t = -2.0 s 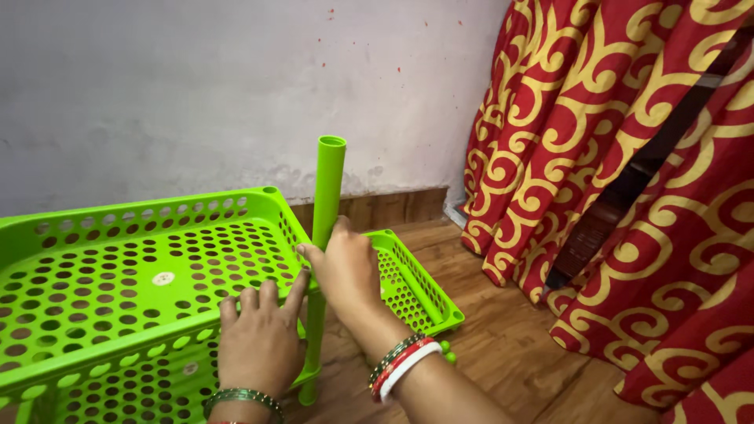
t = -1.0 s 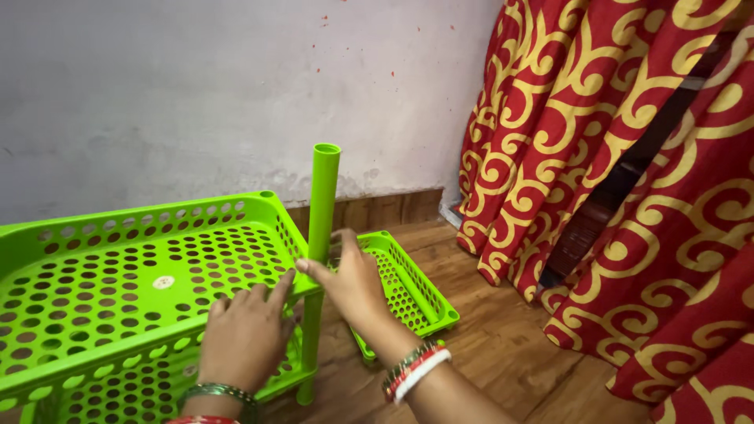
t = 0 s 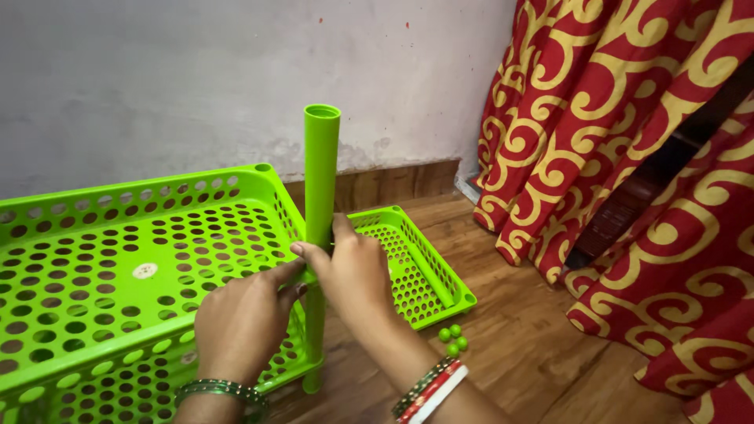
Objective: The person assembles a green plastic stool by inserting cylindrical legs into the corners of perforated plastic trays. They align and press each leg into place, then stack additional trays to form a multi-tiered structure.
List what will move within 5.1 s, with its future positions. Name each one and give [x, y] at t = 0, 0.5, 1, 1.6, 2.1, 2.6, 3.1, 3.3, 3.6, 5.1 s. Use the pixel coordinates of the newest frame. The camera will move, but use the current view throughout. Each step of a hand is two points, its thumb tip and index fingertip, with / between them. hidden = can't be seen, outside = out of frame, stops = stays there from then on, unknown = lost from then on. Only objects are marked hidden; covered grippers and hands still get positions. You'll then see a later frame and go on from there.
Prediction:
green plastic tube leg: [319, 183] [322, 185] [324, 192] [320, 189] [318, 186] [323, 190] [326, 183] [325, 182] [327, 172] [313, 154]
green plastic tube leg: [378, 301] [378, 301] [378, 301] [378, 301] [378, 301] [378, 301] [378, 301] [378, 301] [378, 301] [378, 265]
green two-tier perforated rack: [148, 299] [152, 298] [156, 299] [153, 299] [150, 297] [153, 299] [151, 296] [152, 296] [154, 291] [165, 282]
left hand: [300, 287]/[300, 267] [304, 286]/[303, 269] [304, 289]/[301, 273] [300, 287]/[301, 268] [304, 287]/[302, 266] [304, 288]/[301, 271] [305, 286]/[304, 266] [303, 282]/[302, 260] [323, 266]/[311, 243] [389, 296]/[380, 290]
right hand: [295, 246]/[325, 230] [310, 254]/[318, 218] [303, 259]/[310, 221] [296, 243]/[323, 228] [303, 244]/[313, 215] [303, 247]/[313, 213] [305, 242]/[324, 215] [303, 236]/[325, 212] [314, 230]/[326, 200] [393, 300]/[392, 292]

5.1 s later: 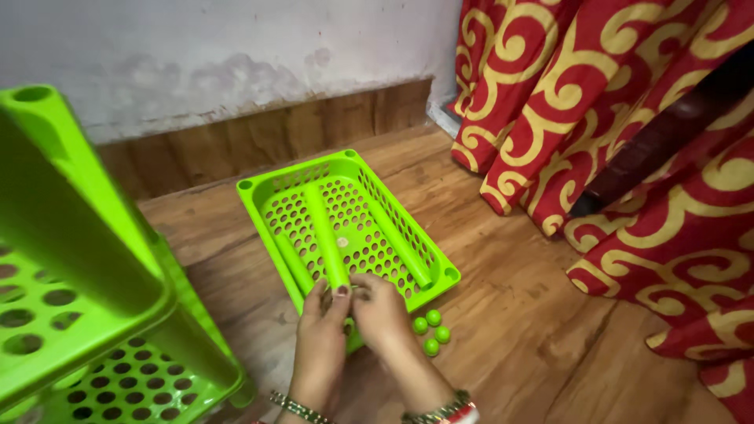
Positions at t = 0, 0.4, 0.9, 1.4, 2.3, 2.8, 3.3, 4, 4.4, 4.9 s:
green plastic tube leg: [326, 241] [389, 257] outside hidden hidden hidden hidden hidden hidden hidden
green two-tier perforated rack: [77, 324] [77, 324] [77, 324] [77, 324] [34, 297] [7, 318] [10, 311] outside [2, 313] [8, 319]
left hand: [341, 293]/[331, 278] [355, 366]/[343, 324] outside unknown
right hand: [348, 294]/[348, 279] [360, 388]/[368, 326] unknown

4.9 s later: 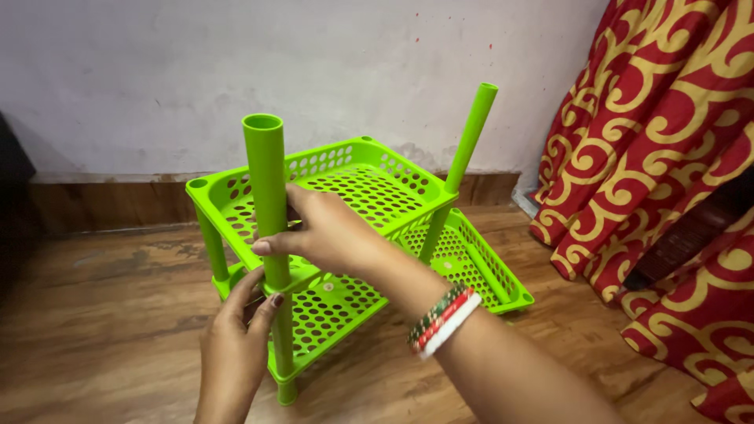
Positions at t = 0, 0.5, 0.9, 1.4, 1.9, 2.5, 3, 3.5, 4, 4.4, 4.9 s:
green plastic tube leg: [270, 203] [264, 204] [265, 201] [260, 206] [256, 206] [259, 203] [258, 208] [258, 202] stops
left hand: [275, 299]/[261, 272] [270, 300]/[252, 266] [269, 306]/[260, 268] [287, 293]/[267, 265] [288, 286]/[261, 254] [288, 276]/[260, 261] [292, 275]/[267, 266] [288, 281]/[256, 266] [297, 272]/[260, 247] [283, 283]/[257, 272] [294, 280]/[250, 250]
right hand: [255, 248]/[266, 206] [230, 216]/[232, 199] [209, 181]/[236, 207] [201, 202]/[239, 215] [209, 178]/[217, 196] [187, 150]/[222, 180] [189, 153]/[205, 176] [193, 143]/[221, 182] [201, 199]/[238, 215] [210, 172]/[215, 186] [207, 227]/[247, 235]

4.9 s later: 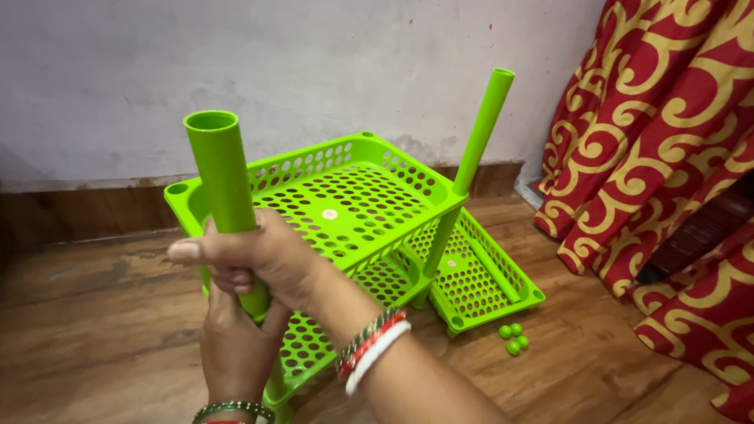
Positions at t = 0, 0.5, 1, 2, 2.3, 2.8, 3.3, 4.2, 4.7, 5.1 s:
left hand: [288, 294]/[237, 262] [279, 292]/[240, 257] [289, 300]/[240, 256] [279, 295]/[246, 272] [285, 295]/[249, 255] [271, 304]/[239, 261] [281, 211]/[264, 227] [278, 226]/[268, 252] [265, 208]/[252, 220] [270, 236]/[259, 254]
right hand: [177, 248]/[226, 253] [172, 230]/[202, 241] [160, 219]/[194, 241] [211, 272]/[255, 230] [219, 286]/[223, 233] [263, 233]/[263, 247] [273, 280]/[281, 266] [260, 275]/[266, 258] [275, 282]/[286, 275] [252, 280]/[269, 275]

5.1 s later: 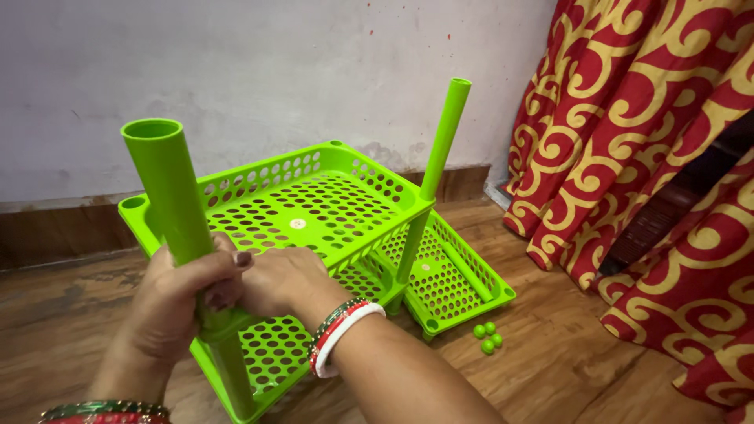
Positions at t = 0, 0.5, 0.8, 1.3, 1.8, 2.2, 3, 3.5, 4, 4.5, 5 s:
green plastic tube leg: [184, 226] [177, 223] [176, 226] [165, 217] [178, 217] [169, 217] [175, 217] [168, 214] [174, 211] stops
left hand: [237, 252]/[226, 271] [231, 235]/[227, 263] [230, 239]/[219, 263] [219, 238]/[214, 254] [228, 224]/[222, 252] [226, 237]/[219, 255] [227, 227]/[218, 253] [218, 240]/[213, 246] [229, 213]/[222, 238] [226, 217]/[211, 243] [229, 239]/[217, 261]
right hand: [220, 298]/[239, 292] [234, 297]/[244, 294] [229, 294]/[242, 291] [219, 293]/[239, 292] [231, 287]/[249, 286] [228, 287]/[246, 284] [226, 285]/[245, 288] [224, 293]/[243, 292] [229, 287]/[250, 288] [230, 283]/[249, 287] [222, 289]/[240, 287]

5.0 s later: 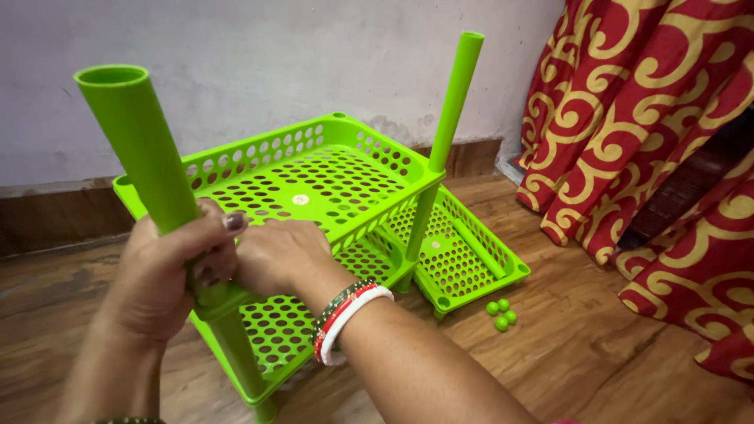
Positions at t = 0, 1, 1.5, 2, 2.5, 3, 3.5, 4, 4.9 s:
left hand: [225, 216]/[213, 241] [225, 173]/[197, 191] [218, 191]/[209, 213] [230, 201]/[219, 224] [222, 204]/[210, 227] [222, 197]/[211, 219] [222, 216]/[214, 232] [214, 158]/[207, 188] [225, 189]/[216, 220]
right hand: [223, 270]/[242, 268] [233, 276]/[253, 268] [231, 272]/[251, 274] [233, 268]/[242, 266] [238, 271]/[254, 268] [229, 267]/[247, 269] [221, 271]/[243, 271] [228, 267]/[252, 269] [233, 268]/[246, 269]

